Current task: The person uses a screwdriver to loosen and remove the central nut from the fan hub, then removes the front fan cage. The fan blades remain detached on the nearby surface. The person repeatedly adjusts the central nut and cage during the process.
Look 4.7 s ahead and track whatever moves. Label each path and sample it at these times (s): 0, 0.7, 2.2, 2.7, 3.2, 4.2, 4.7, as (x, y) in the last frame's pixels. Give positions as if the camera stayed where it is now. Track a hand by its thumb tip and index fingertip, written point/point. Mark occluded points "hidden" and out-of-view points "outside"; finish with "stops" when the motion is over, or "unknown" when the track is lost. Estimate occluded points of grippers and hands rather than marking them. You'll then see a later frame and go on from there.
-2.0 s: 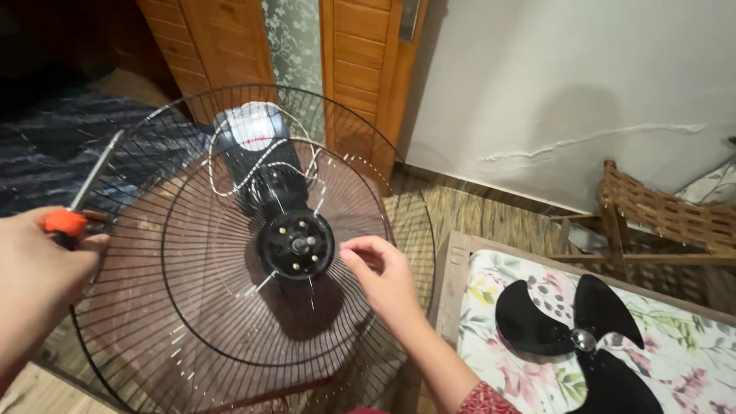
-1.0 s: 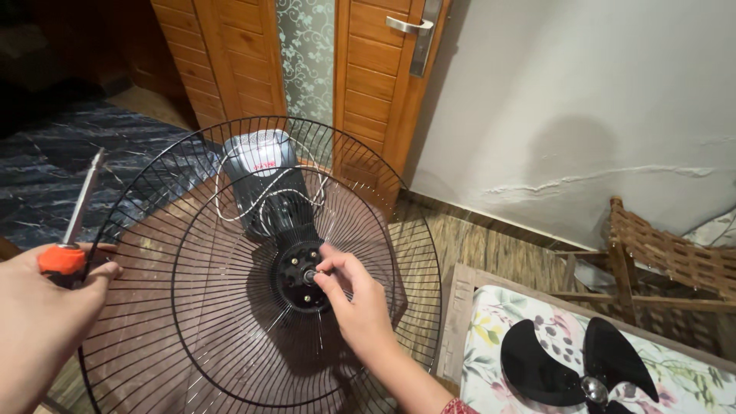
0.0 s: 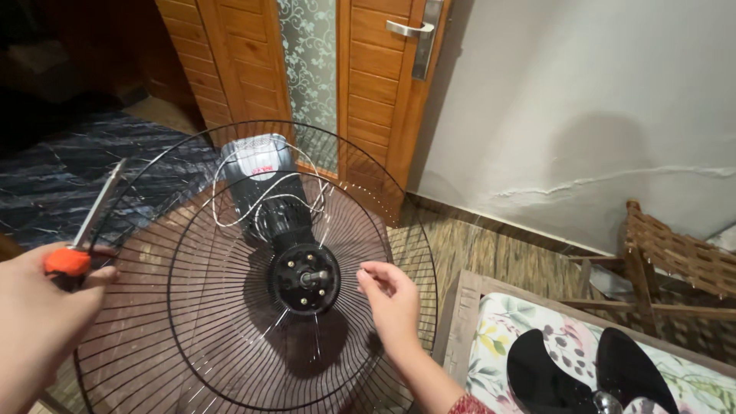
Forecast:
black table fan with wire cage: (297, 265) (290, 266) (283, 271) (285, 272) (280, 275) (293, 267) (286, 263)
orange and black screwdriver: (69, 261) (53, 295) (51, 345) (52, 385) (59, 395) (84, 302) (87, 295)
left hand: (113, 270)/(108, 253) (99, 299)/(96, 295) (94, 348)/(78, 335) (99, 389)/(92, 365) (97, 393)/(85, 391) (106, 313)/(104, 302) (108, 296)/(107, 290)
right hand: (361, 276)/(362, 268) (341, 266)/(341, 258) (460, 261)/(459, 266) (448, 234)/(446, 237) (442, 225)/(448, 227) (310, 302)/(314, 290) (296, 290)/(301, 281)

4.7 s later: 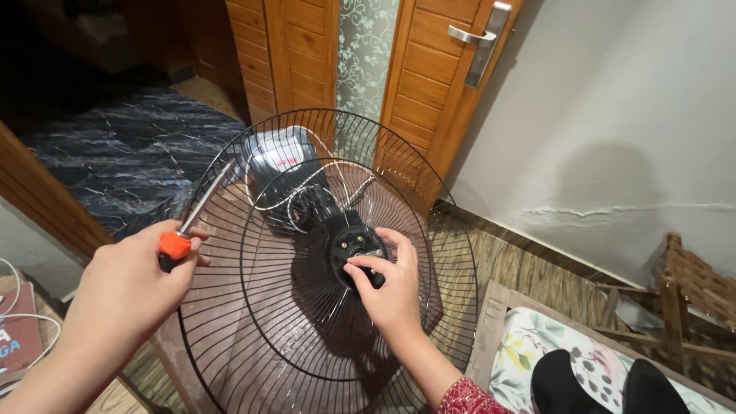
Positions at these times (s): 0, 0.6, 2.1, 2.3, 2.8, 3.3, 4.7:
black table fan with wire cage: (345, 243) (347, 241) (356, 249) (361, 251) (362, 251) (362, 251) (353, 254)
orange and black screwdriver: (176, 244) (194, 233) (218, 231) (220, 218) (220, 212) (220, 210) (215, 204)
left hand: (194, 247)/(190, 242) (205, 243)/(208, 221) (246, 221)/(240, 198) (251, 211)/(249, 198) (249, 203)/(246, 187) (248, 201)/(246, 187) (238, 205)/(235, 213)
right hand: (349, 270)/(354, 262) (352, 268)/(356, 263) (412, 226)/(402, 229) (412, 226)/(401, 227) (407, 232)/(397, 233) (403, 231)/(392, 233) (396, 233)/(385, 235)

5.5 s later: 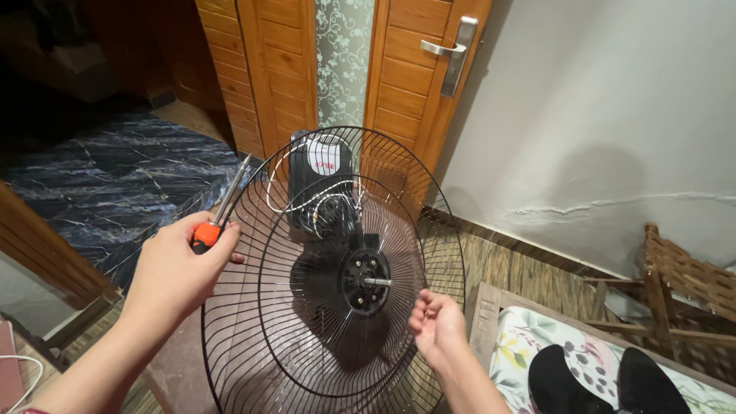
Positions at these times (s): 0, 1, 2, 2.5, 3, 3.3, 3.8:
black table fan with wire cage: (353, 267) (355, 270) (355, 270) (357, 268) (356, 269) (357, 268) (377, 267)
orange and black screwdriver: (208, 233) (211, 223) (209, 223) (204, 238) (203, 235) (175, 226) (306, 216)
left hand: (236, 228)/(232, 241) (241, 223)/(232, 238) (237, 215)/(224, 241) (233, 226)/(224, 239) (233, 227)/(219, 250) (238, 226)/(192, 222) (335, 228)/(350, 216)
right hand: (428, 299)/(422, 289) (372, 290)/(380, 289) (367, 288)/(381, 292) (368, 284)/(382, 291) (417, 296)/(417, 272) (435, 318)/(439, 301) (450, 320)/(449, 319)

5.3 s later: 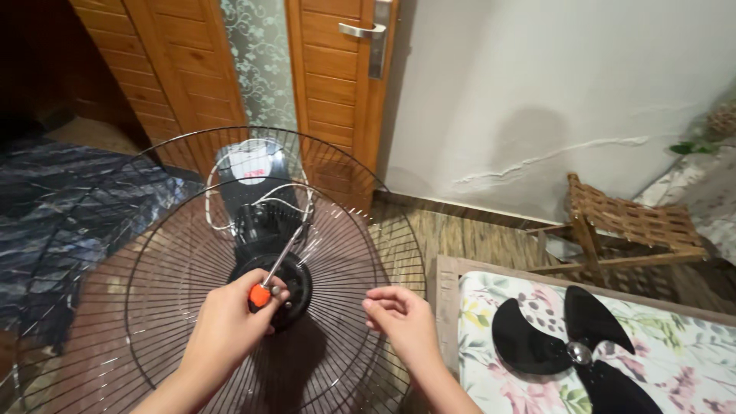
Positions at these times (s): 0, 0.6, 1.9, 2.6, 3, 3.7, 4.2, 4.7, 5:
black table fan with wire cage: (276, 265) (281, 274) (267, 277) (250, 285) (234, 292) (217, 301) (283, 283) (272, 276) (280, 273)
orange and black screwdriver: (261, 294) (265, 298) (244, 304) (211, 328) (168, 349) (20, 397) (26, 330) (25, 307) (30, 310)
left hand: (290, 291)/(281, 289) (283, 303)/(276, 295) (270, 304)/(266, 293) (243, 319)/(239, 303) (211, 334)/(206, 311) (87, 368)/(24, 372) (63, 315)/(59, 293) (60, 291)/(67, 272) (66, 294)/(70, 272)
right hand: (367, 303)/(368, 297) (358, 277)/(360, 273) (412, 215)/(403, 220) (396, 219)/(386, 225) (388, 219)/(380, 224) (333, 231)/(336, 229) (409, 265)/(414, 262) (320, 294)/(330, 291) (280, 287)/(301, 287)

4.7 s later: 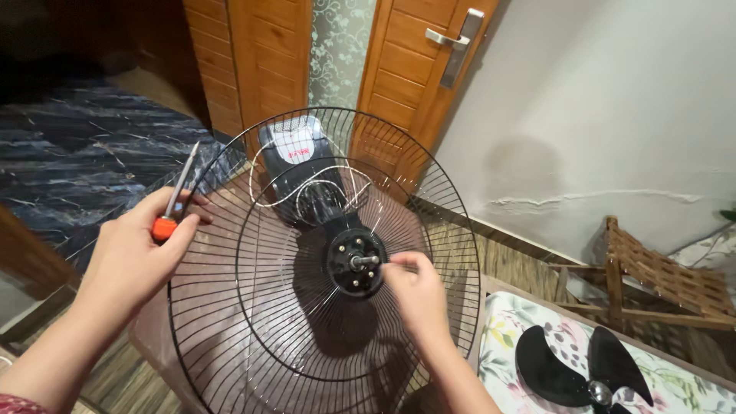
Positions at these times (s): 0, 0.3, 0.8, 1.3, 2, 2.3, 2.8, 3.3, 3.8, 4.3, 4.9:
black table fan with wire cage: (348, 247) (350, 246) (346, 246) (351, 246) (352, 246) (353, 248) (360, 246) (366, 242) stops
orange and black screwdriver: (164, 228) (170, 231) (161, 294) (184, 200) (194, 173) (194, 176) (190, 177) (260, 220) (331, 262) (360, 270) (322, 285)
left hand: (195, 221)/(196, 205) (201, 224)/(201, 205) (187, 274)/(178, 258) (215, 190)/(212, 180) (228, 167)/(227, 161) (233, 167)/(229, 160) (231, 173)/(216, 156) (188, 125)/(189, 119) (358, 227)/(367, 223) (372, 254)/(382, 251) (343, 276)/(347, 261)
right hand: (390, 273)/(397, 272) (364, 258)/(381, 262) (362, 260)/(379, 263) (367, 262)/(377, 257) (368, 265)/(375, 260) (369, 266)/(377, 262) (403, 276)/(406, 250) (475, 331)/(475, 315) (470, 295)/(455, 300) (484, 329)/(467, 324) (456, 322)/(443, 312)

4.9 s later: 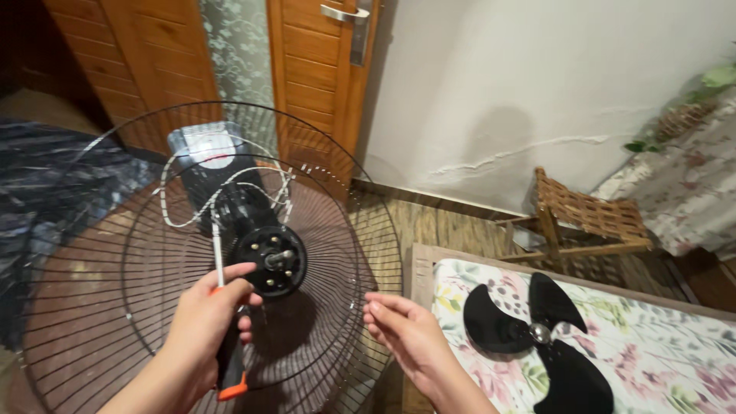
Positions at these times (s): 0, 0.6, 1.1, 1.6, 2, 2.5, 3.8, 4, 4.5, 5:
orange and black screwdriver: (224, 301) (238, 263) (170, 259) (184, 287) (190, 287) (110, 249) (11, 272) (3, 276) outside (48, 209)
left hand: (246, 286)/(252, 269) (266, 264)/(258, 238) (212, 254)/(209, 242) (220, 278)/(217, 268) (222, 283)/(224, 270) (139, 254)/(131, 233) (81, 259)/(75, 243) (73, 261)/(61, 249) (85, 265)/(37, 242) (47, 171)/(84, 190)
right hand: (377, 306)/(367, 298) (303, 256)/(300, 250) (301, 262)/(299, 255) (314, 261)/(317, 251) (256, 280)/(261, 272) (255, 278)/(260, 272) (258, 275)/(261, 270) (295, 246)/(299, 241) (385, 271)/(382, 264) (307, 312)/(298, 315)

